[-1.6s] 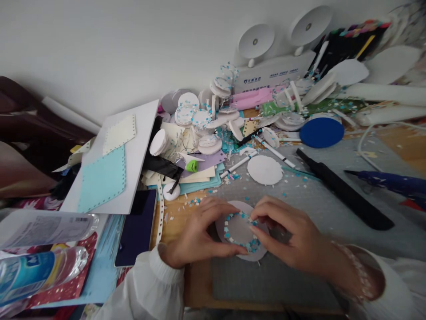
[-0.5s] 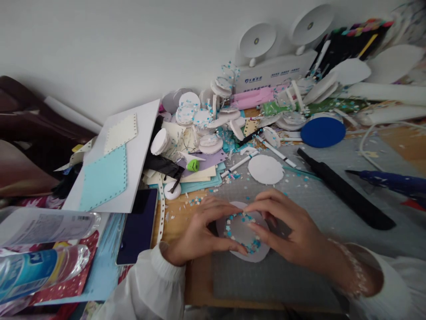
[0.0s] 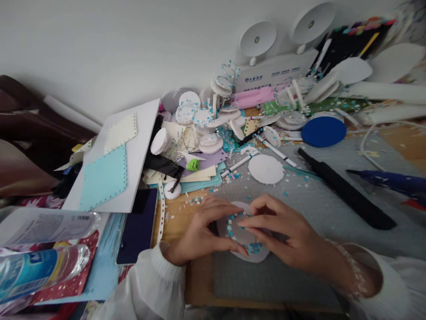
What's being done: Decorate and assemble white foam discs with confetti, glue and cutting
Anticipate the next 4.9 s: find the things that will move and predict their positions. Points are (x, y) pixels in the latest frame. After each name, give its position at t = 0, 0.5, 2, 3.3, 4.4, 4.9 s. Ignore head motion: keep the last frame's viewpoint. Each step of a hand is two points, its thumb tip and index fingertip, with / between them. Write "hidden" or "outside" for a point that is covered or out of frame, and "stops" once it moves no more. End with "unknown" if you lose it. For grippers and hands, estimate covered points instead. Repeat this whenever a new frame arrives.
tiered white foam ornament with blue confetti ring: (244, 232) (245, 232) (244, 230) (246, 231) (248, 252) (240, 237)
left hand: (249, 263)/(246, 213) (247, 262)/(245, 211) (250, 257)/(248, 208) (258, 268)/(253, 207) (233, 264)/(245, 206) (240, 264)/(234, 201)
right hand: (253, 229)/(239, 227) (256, 215)/(264, 227) (248, 220)/(256, 233) (254, 220)/(259, 231) (262, 237)/(252, 242) (325, 205)/(334, 226)

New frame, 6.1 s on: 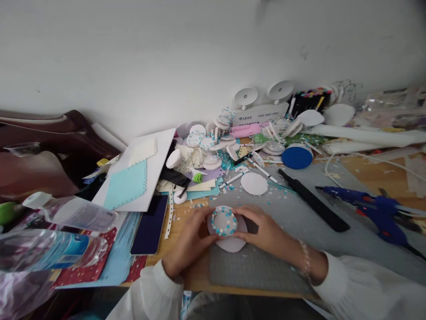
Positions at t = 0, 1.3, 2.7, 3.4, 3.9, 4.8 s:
tiered white foam ornament with blue confetti ring: (227, 226) (229, 226) (228, 226) (230, 224) (237, 223) (179, 121)
left hand: (219, 235)/(217, 211) (223, 235)/(219, 214) (212, 244)/(232, 225) (221, 228)/(220, 218) (228, 237)/(228, 219) (176, 125)/(179, 125)
right hand: (234, 235)/(230, 213) (234, 233)/(234, 220) (250, 237)/(233, 231) (243, 257)/(236, 212) (254, 228)/(248, 227) (262, 208)/(256, 209)

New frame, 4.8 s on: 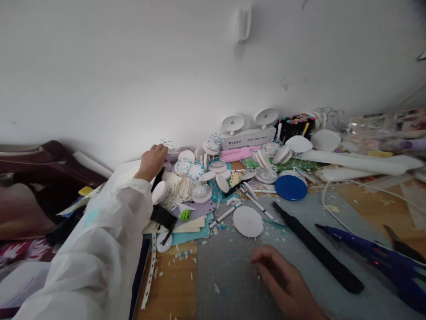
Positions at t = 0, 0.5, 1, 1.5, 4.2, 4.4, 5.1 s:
tiered white foam ornament with blue confetti ring: (166, 150) (173, 160) stops
plain white foam disc: (248, 221) (248, 221) (242, 219) (216, 292) outside outside (166, 286)
left hand: (164, 155)/(167, 154) (170, 164)/(171, 161) (202, 223)/(209, 215) (201, 298)/(201, 287) outside unknown
right hand: (260, 263)/(253, 263) (261, 264)/(251, 260) (248, 227)/(244, 226) (265, 282)/(260, 281) outside outside (303, 308)/(280, 280)

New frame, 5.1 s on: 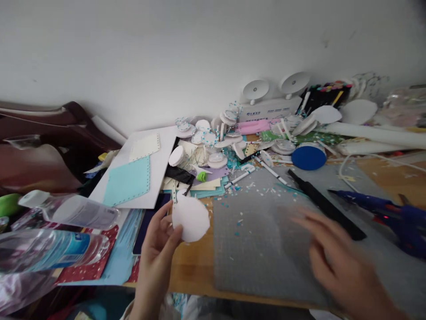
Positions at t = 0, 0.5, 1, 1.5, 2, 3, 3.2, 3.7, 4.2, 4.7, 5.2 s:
plain white foam disc: (190, 219) (226, 210) (228, 212) (226, 211) (234, 217) (223, 216) (226, 214) (233, 214) (237, 211) stops
black utility knife: (326, 205) (318, 198) (337, 213) (259, 204) (250, 228) (272, 190) (272, 190) (277, 189) (260, 219) stops
left hand: (183, 223)/(171, 202) (238, 232)/(226, 196) (221, 199)/(242, 196) (234, 231)/(240, 202) (244, 236)/(244, 211) (234, 236)/(236, 204) (220, 201)/(243, 202) (232, 217)/(248, 201) (249, 238)/(239, 195) (245, 234)/(237, 195) (247, 235)/(240, 198)
right hand: (308, 240)/(290, 221) (316, 204)/(317, 198) (328, 219)/(324, 203) (255, 209)/(258, 207) (244, 229)/(255, 230) (261, 196)/(275, 201) (264, 193)/(276, 200) (267, 193)/(278, 199) (253, 220)/(268, 221) stops

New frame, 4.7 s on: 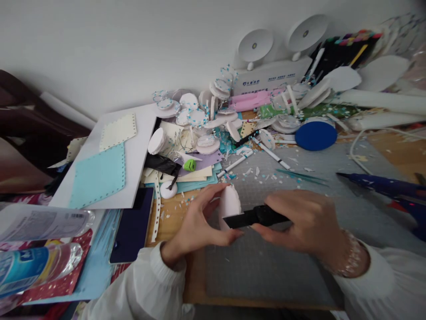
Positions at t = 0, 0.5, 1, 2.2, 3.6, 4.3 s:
plain white foam disc: (230, 209) (231, 208) (233, 217) (219, 211) (230, 220) (227, 214)
black utility knife: (262, 216) (261, 215) (279, 185) (278, 176) (260, 223) (287, 180)
left hand: (242, 238)/(231, 189) (244, 240)/(235, 192) (241, 257)/(236, 193) (206, 200)/(244, 195) (240, 257)/(237, 201) (217, 224)/(229, 184)
right hand: (251, 220)/(273, 217) (249, 220)/(271, 217) (267, 188)/(285, 194) (268, 181)/(273, 166) (250, 231)/(271, 224) (274, 184)/(286, 190)

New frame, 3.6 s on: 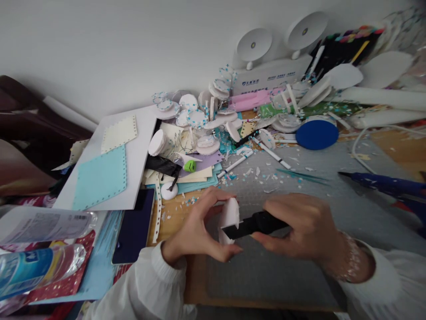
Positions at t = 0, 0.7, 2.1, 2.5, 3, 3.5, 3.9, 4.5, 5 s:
plain white foam disc: (230, 220) (227, 215) (229, 207) (229, 209) (227, 206) (231, 209) (231, 210) (226, 216) (224, 209)
black utility knife: (260, 224) (287, 180) (257, 221) (258, 220) (271, 189) (260, 217) (257, 223) (282, 179) (271, 202)
left hand: (240, 258)/(237, 201) (216, 225)/(229, 185) (240, 241)/(231, 185) (236, 236)/(232, 189) (236, 239)/(230, 186) (239, 240)/(235, 190) (236, 240)/(235, 190) (233, 256)/(232, 193) (229, 227)/(231, 189)
right hand: (250, 231)/(272, 225) (274, 184)/(287, 190) (246, 224)/(269, 222) (248, 222)/(269, 218) (262, 191)/(282, 195) (251, 222)/(269, 218) (248, 225)/(270, 221) (268, 184)/(289, 192) (259, 205)/(276, 203)

